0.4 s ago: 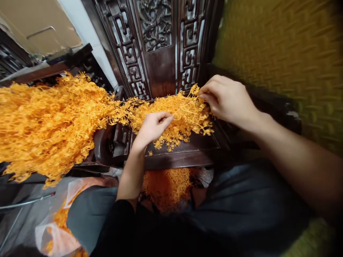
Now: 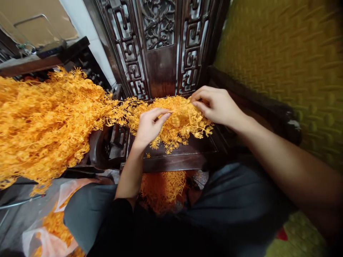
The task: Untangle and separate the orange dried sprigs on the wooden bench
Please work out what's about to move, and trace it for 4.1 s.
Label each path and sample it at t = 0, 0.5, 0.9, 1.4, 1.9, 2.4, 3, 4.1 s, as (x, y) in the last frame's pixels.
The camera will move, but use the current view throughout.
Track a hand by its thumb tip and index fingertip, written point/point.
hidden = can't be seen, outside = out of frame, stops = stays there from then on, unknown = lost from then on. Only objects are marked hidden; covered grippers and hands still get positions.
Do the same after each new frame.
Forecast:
orange branching sprig: (190, 120) (179, 124) (182, 116) (188, 127) (192, 132) (192, 124) (188, 135) (174, 129)
left hand: (170, 115)/(171, 114) (154, 103)/(158, 116) (164, 123)/(158, 126) (167, 118)/(171, 132) (176, 128)/(183, 116) (163, 132)/(186, 127) (166, 126)/(171, 127) (171, 113)/(171, 114)
right hand: (193, 104)/(191, 107) (186, 119)/(184, 120) (190, 99)/(184, 102) (188, 109)/(189, 110) (182, 112)/(182, 111) (199, 111)/(187, 105) (174, 122)/(176, 120) (174, 115)/(169, 107)

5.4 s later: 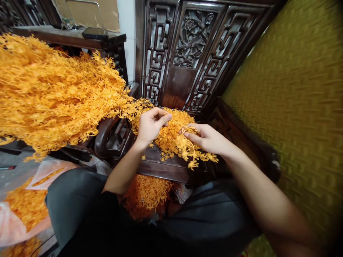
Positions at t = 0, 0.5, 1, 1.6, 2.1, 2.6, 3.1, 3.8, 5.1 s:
orange branching sprig: (189, 145) (189, 151) (185, 148) (182, 144) (178, 145) (179, 143) (190, 149) (185, 150) (191, 136)
left hand: (172, 115)/(168, 118) (185, 141)/(189, 129) (181, 134)/(178, 140) (176, 143)/(173, 140) (178, 137)/(173, 142) (179, 138)/(174, 142) (188, 146)/(198, 125) (177, 144)/(177, 137) (179, 134)/(169, 144)
right hand: (182, 135)/(184, 138) (182, 140)/(182, 143) (182, 139)/(187, 131) (193, 125)/(199, 125) (177, 142)/(179, 111) (178, 141)/(183, 140) unknown

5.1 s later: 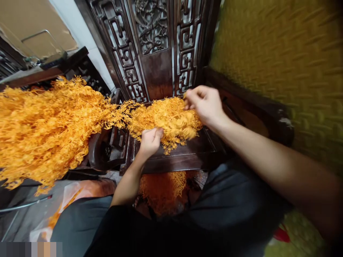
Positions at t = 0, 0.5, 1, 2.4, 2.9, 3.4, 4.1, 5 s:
orange branching sprig: (176, 126) (168, 133) (168, 133) (172, 131) (176, 134) (173, 130) (164, 123) (160, 129)
left hand: (162, 128)/(159, 140) (157, 133)/(155, 143) (157, 135)/(151, 143) (168, 137)/(159, 143) (170, 140)/(163, 146) (164, 131)/(159, 140) (152, 123)/(149, 136) (150, 123)/(146, 134)
right hand: (190, 83)/(192, 95) (168, 112)/(170, 117) (182, 96)/(178, 105) (174, 96)/(173, 99) (171, 109)/(169, 109) (178, 98)/(185, 96) (174, 101)/(179, 109) (158, 126)/(161, 120)

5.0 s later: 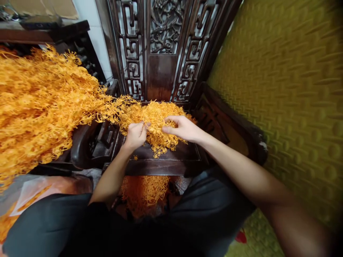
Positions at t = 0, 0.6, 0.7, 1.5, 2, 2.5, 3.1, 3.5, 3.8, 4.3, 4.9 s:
orange branching sprig: (159, 132) (157, 126) (134, 118) (144, 127) (159, 135) (151, 126) (144, 114) (146, 118) (146, 115) (151, 116) (156, 117)
left hand: (149, 124)/(142, 135) (143, 125)/(137, 134) (134, 122)/(130, 132) (139, 120)/(135, 130) (152, 123)/(148, 130) (143, 114)/(140, 126) (140, 111)/(140, 124) (140, 110)/(142, 121) (144, 110)/(142, 117) (148, 110)/(148, 117) (149, 104)/(147, 118)
right hand: (159, 129)/(160, 123) (173, 120)/(183, 122) (182, 113)/(189, 116) (154, 143)/(162, 148) (176, 156)/(184, 151) (181, 133)/(176, 126) (163, 115)/(167, 103) (149, 135)/(151, 122) (154, 135)/(162, 142) (163, 153)/(178, 159) (163, 131)/(168, 126)

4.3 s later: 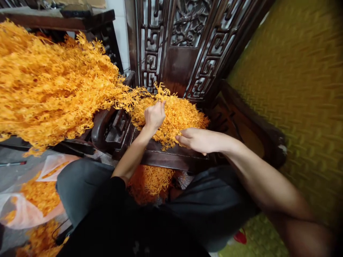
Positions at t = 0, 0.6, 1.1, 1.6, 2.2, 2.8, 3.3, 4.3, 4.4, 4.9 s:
orange branching sprig: (165, 107) (171, 109) (176, 112) (176, 127) (176, 123) (171, 120) (162, 120) (169, 133) (172, 132) (175, 134)
left hand: (163, 101)/(162, 109) (167, 94)/(162, 108) (176, 110)/(168, 120) (180, 119)/(168, 130) (179, 122)/(165, 132) (168, 115)/(157, 128) (159, 114)/(150, 126) (170, 129)/(155, 137) (172, 131)/(158, 138) (174, 130)/(164, 138)
right hand: (175, 143)/(190, 149) (176, 123)/(181, 119) (179, 113)/(178, 95) (216, 93)/(214, 92) (183, 117)/(191, 121) (194, 107)/(189, 110) (202, 105)/(200, 113) (207, 113)/(198, 109) (198, 121)/(187, 117) (180, 133)/(186, 133)

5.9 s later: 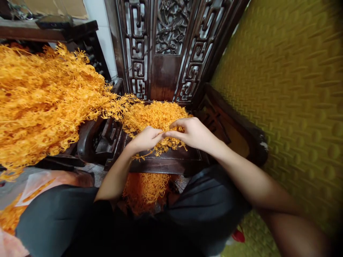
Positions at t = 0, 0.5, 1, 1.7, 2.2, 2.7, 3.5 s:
orange branching sprig: (165, 138) (168, 140) (165, 137) (167, 134) (164, 132) (167, 123) (158, 112)
left hand: (166, 134)/(156, 142) (169, 141)/(160, 150) (164, 133)/(158, 143) (165, 133)/(156, 141) (165, 126)/(162, 136) (165, 121)/(161, 134) (165, 126)/(153, 135)
right hand: (165, 133)/(170, 132) (178, 129)/(182, 133) (180, 136)/(173, 123) (175, 130)/(175, 125) (196, 109)/(190, 103) (169, 128)/(177, 128) (182, 117)/(179, 108)

